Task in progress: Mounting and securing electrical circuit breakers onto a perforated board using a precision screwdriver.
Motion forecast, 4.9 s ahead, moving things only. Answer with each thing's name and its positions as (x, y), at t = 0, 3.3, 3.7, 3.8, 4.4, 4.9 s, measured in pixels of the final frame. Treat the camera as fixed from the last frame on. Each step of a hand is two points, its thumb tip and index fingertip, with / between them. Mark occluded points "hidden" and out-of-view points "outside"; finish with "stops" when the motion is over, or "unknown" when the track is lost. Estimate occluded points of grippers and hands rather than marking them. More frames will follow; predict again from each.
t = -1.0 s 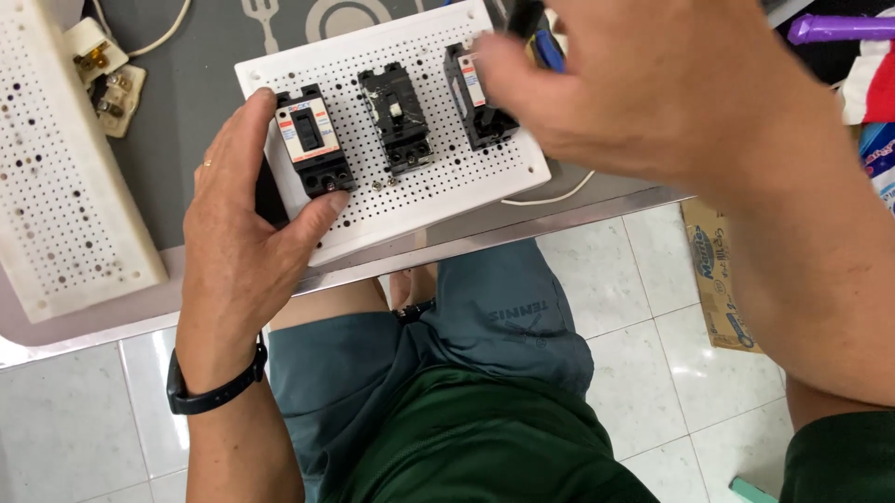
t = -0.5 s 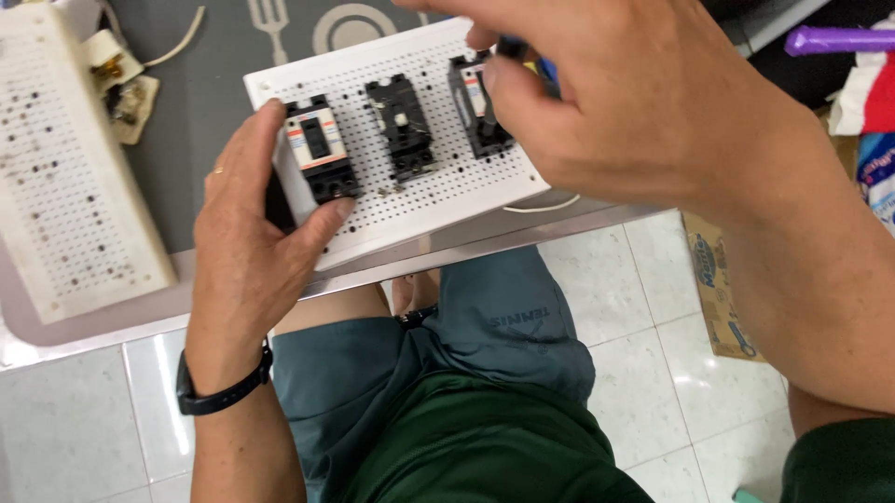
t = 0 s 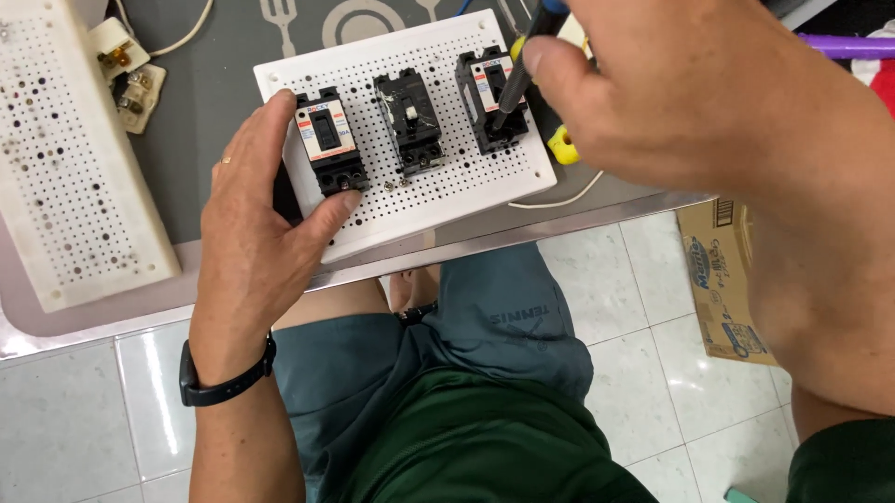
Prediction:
black precision screwdriver with blue cap: (531, 49) hidden outside outside stops
white perforated board with three circuit breakers: (406, 134) (389, 67) (381, 61) (377, 60) (376, 68) (372, 69)
left hand: (348, 198)/(284, 99) (412, 116)/(396, 2) (408, 112)/outside (405, 113)/(385, 2) (414, 123)/(392, 17) (400, 125)/(395, 4)

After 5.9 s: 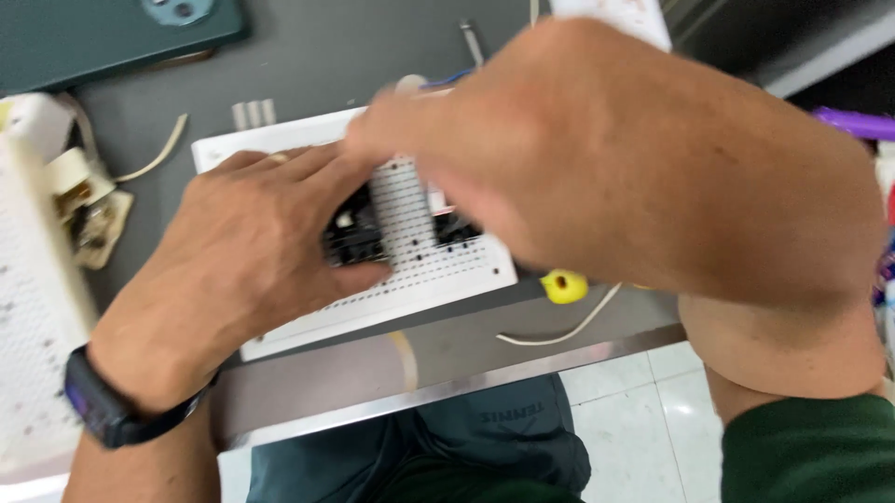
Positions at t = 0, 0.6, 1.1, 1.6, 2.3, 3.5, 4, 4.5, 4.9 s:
black precision screwdriver with blue cap: hidden (502, 143) (485, 177) (491, 182) (494, 210) (473, 162) (470, 169) (481, 168) (470, 176)
left hand: (372, 278)/(381, 145) (393, 264)/(392, 151) stops
right hand: (498, 126)/(504, 64) (444, 154)/(460, 99) (474, 199)/(476, 113) (469, 206)/(480, 114) (460, 222)/(482, 193) (442, 150)/(402, 96) (455, 182)/(409, 107) (428, 157)/(425, 105) (463, 183)/(427, 109)

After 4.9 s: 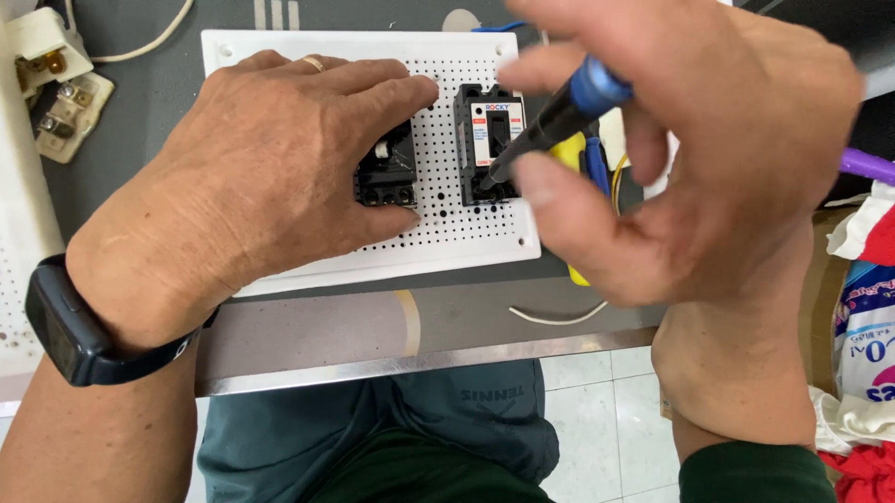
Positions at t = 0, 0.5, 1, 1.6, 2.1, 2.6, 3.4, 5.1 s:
black precision screwdriver with blue cap: (551, 126) (548, 126) (542, 112) (580, 125) (587, 121) (564, 118) (571, 110) (561, 78)
left hand: (411, 219)/(427, 89) (410, 218)/(426, 88) (404, 215)/(426, 86) (406, 220)/(430, 87) (403, 220)/(426, 87) (402, 215)/(427, 95) (391, 223)/(412, 68) (550, 139)/outside
right hand: (540, 132)/(520, 32) (490, 110)/(512, 44) (517, 91)/(496, 36) (522, 94)/(518, 72) (503, 103)/(508, 36) (505, 126)/(491, 32) (539, 86)/(533, 25) outside/(684, 26)

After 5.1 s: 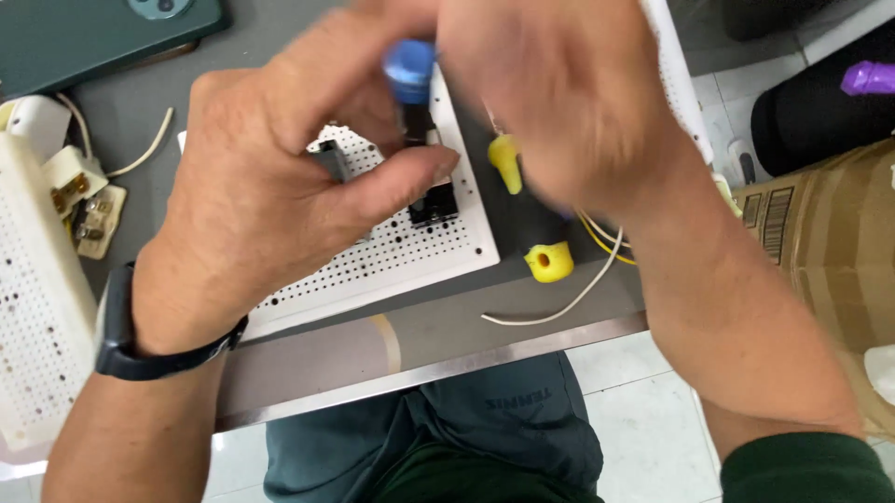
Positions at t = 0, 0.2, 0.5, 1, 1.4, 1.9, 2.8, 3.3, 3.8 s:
black precision screwdriver with blue cap: (413, 112) (393, 114) (402, 167) (382, 167) (398, 177) (398, 163) (366, 132) (391, 142) (390, 149)
left hand: (432, 162)/(430, 27) (428, 152)/(404, 0) (416, 173)/(437, 113) (425, 181)/(412, 96) (414, 185)/(420, 119) (415, 185)/(413, 98) (424, 132)/(385, 77) (409, 152)/(412, 82) (408, 158)/(411, 90)
right hand: (476, 0)/(468, 52) (543, 53)/(495, 62) (542, 63)/(524, 72) (398, 122)/(393, 112) (412, 138)/(432, 122) (414, 134)/(450, 115) (354, 121)/(402, 81) (367, 121)/(414, 93) (386, 124)/(425, 103)

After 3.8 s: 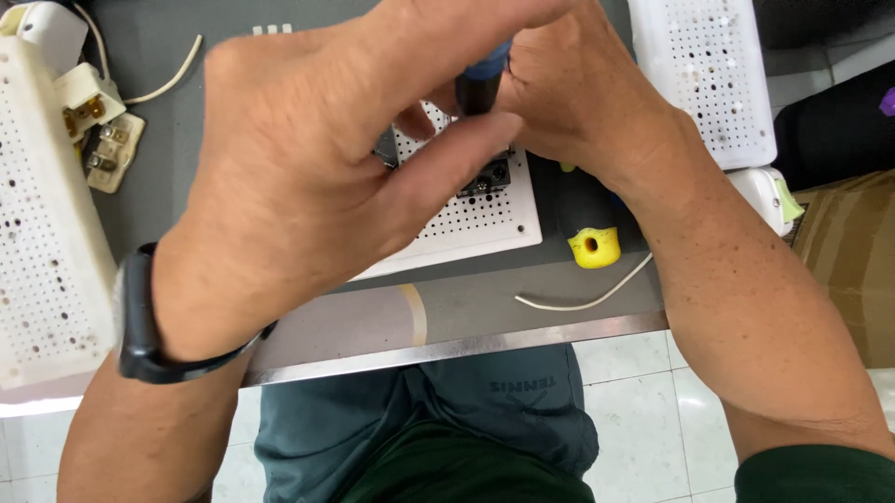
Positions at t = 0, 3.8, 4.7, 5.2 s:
black precision screwdriver with blue cap: (478, 92) (510, 148) (542, 198) hidden
left hand: (487, 108)/(532, 18) (557, 149)/(598, 26) (603, 197)/(606, 138) (602, 205)/(642, 151)

